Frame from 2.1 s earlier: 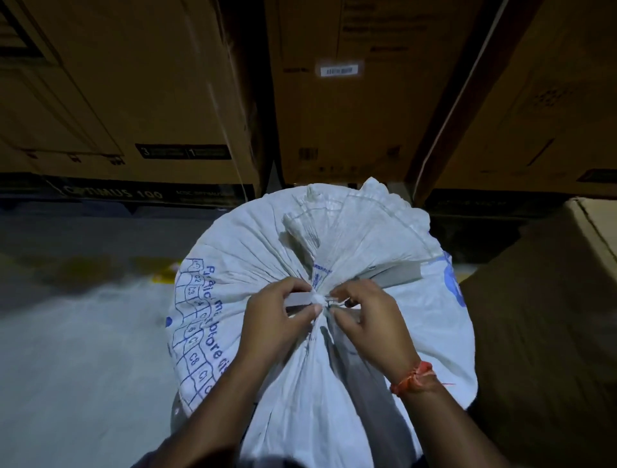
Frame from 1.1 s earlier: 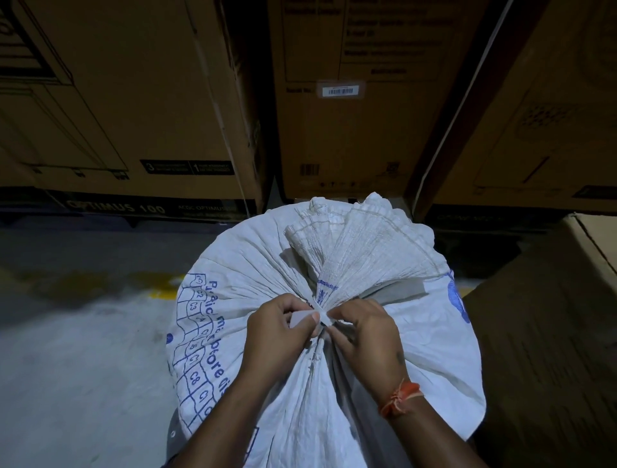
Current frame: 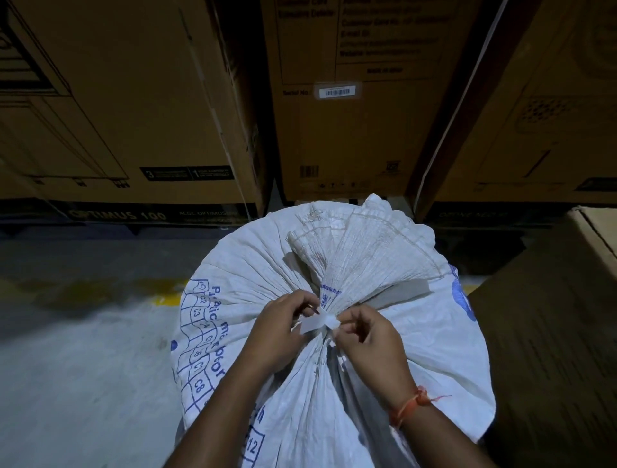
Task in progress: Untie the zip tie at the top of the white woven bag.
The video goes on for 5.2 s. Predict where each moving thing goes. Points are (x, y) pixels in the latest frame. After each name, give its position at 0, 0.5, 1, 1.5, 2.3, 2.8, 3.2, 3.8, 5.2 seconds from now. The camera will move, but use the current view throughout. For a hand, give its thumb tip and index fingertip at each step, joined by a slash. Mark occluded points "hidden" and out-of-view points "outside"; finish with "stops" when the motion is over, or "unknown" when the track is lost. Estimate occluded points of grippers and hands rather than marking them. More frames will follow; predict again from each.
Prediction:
left hand: (317, 328)/(321, 309) (320, 328)/(324, 309) (314, 319)/(315, 321) (315, 325)/(315, 328) (320, 327)/(320, 331) (314, 324)/(316, 324) (314, 323)/(316, 324) (311, 331)/(314, 332) (311, 328)/(313, 330)
right hand: (335, 336)/(337, 328) (326, 325)/(334, 324) (329, 333)/(333, 329) (325, 339)/(332, 333) stops

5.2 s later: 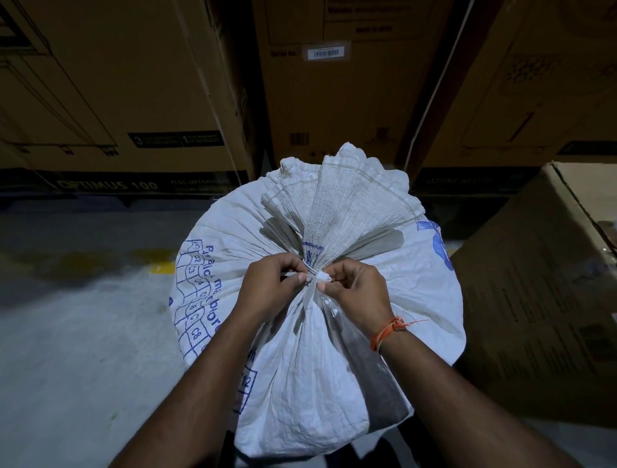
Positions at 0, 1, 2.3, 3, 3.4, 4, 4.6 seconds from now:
left hand: (302, 277)/(303, 278) (300, 277)/(303, 278) (303, 278)/(305, 279) (306, 268)/(302, 264) (308, 280)/(307, 283) (315, 285)/(315, 289) (306, 277)/(309, 266)

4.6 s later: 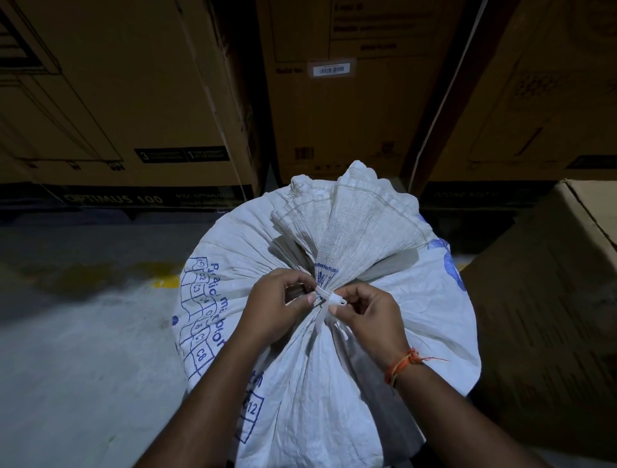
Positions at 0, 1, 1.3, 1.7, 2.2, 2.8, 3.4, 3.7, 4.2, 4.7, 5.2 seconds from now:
left hand: (312, 299)/(315, 288) (316, 301)/(318, 302) (317, 302)/(319, 301) (308, 298)/(311, 295) (310, 298)/(313, 297) (311, 296)/(313, 293) (315, 297)/(318, 299) (316, 297)/(318, 296) (312, 297)/(314, 298) stops

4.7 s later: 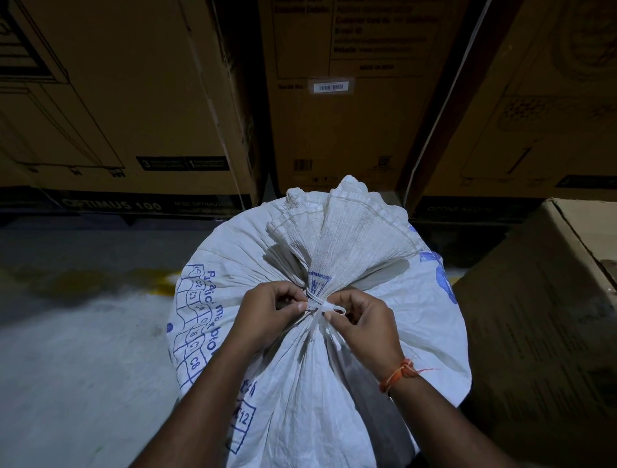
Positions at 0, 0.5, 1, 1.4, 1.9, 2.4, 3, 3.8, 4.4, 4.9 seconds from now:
left hand: (303, 306)/(304, 306) (305, 306)/(307, 307) (303, 304)/(304, 305) (306, 305)/(306, 306) (304, 304)/(305, 305) (308, 306)/(311, 305) (307, 295)/(307, 301) (313, 315)/(309, 319) (308, 312)/(307, 315) (318, 304)/(309, 308)
right hand: (331, 316)/(329, 306) (330, 315)/(329, 305) (330, 314)/(330, 305) (329, 315)/(330, 305) (330, 314)/(330, 303) (327, 314)/(328, 303) (328, 315)/(329, 306) (330, 318)/(337, 319) (347, 324)/(350, 324) (348, 305)/(363, 315)

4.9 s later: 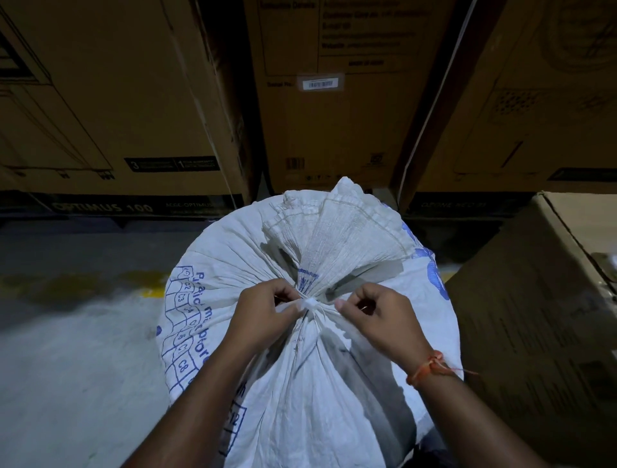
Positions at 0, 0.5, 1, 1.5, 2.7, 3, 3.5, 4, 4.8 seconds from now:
left hand: (306, 304)/(298, 308) (312, 294)/(305, 295) (306, 311)/(300, 306) (304, 307)/(311, 307) (301, 307)/(306, 304) (298, 301)/(301, 297) stops
right hand: (337, 304)/(352, 314) (332, 316)/(328, 318) (329, 317)/(323, 317) (326, 314)/(323, 317) (335, 321)/(332, 324) (333, 315)/(333, 323) (331, 311)/(331, 322) (333, 320)/(331, 324) (323, 319)/(328, 320)

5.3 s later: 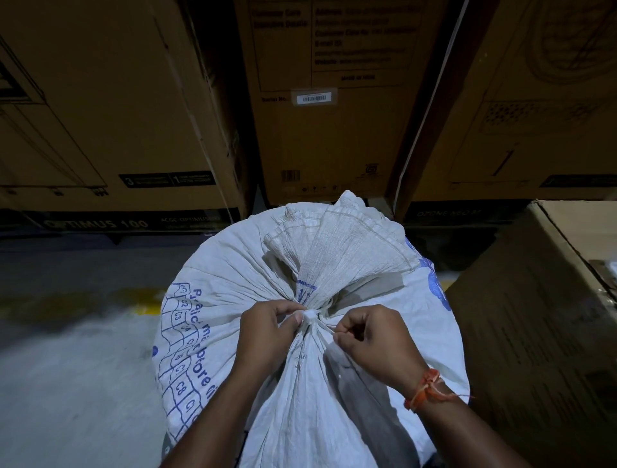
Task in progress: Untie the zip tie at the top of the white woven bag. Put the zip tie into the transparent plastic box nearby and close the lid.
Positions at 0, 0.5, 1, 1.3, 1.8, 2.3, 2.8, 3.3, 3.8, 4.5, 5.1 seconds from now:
white plastic zip tie: (313, 317) (312, 315) (310, 315) (311, 314) (307, 314) (303, 316) (303, 320) (312, 333) (317, 338) (358, 327) (450, 367)
left hand: (298, 314)/(304, 312) (297, 315)/(303, 312) (296, 312)/(301, 309) (297, 312)/(302, 311) (295, 313)/(300, 311) (291, 316)/(288, 318) (292, 320)/(288, 321) (305, 336)/(300, 339) (312, 307)/(305, 336) (286, 307)/(278, 294) (365, 330)/(372, 301)
right hand: (340, 338)/(339, 344) (322, 334)/(328, 339) (338, 335)/(336, 345) (329, 331)/(329, 341) (323, 329)/(324, 338) (316, 329)/(321, 337) (315, 325)/(321, 334) (323, 317)/(329, 327) (332, 318)/(331, 329) (369, 334)/(366, 340) (452, 363)/(449, 368)

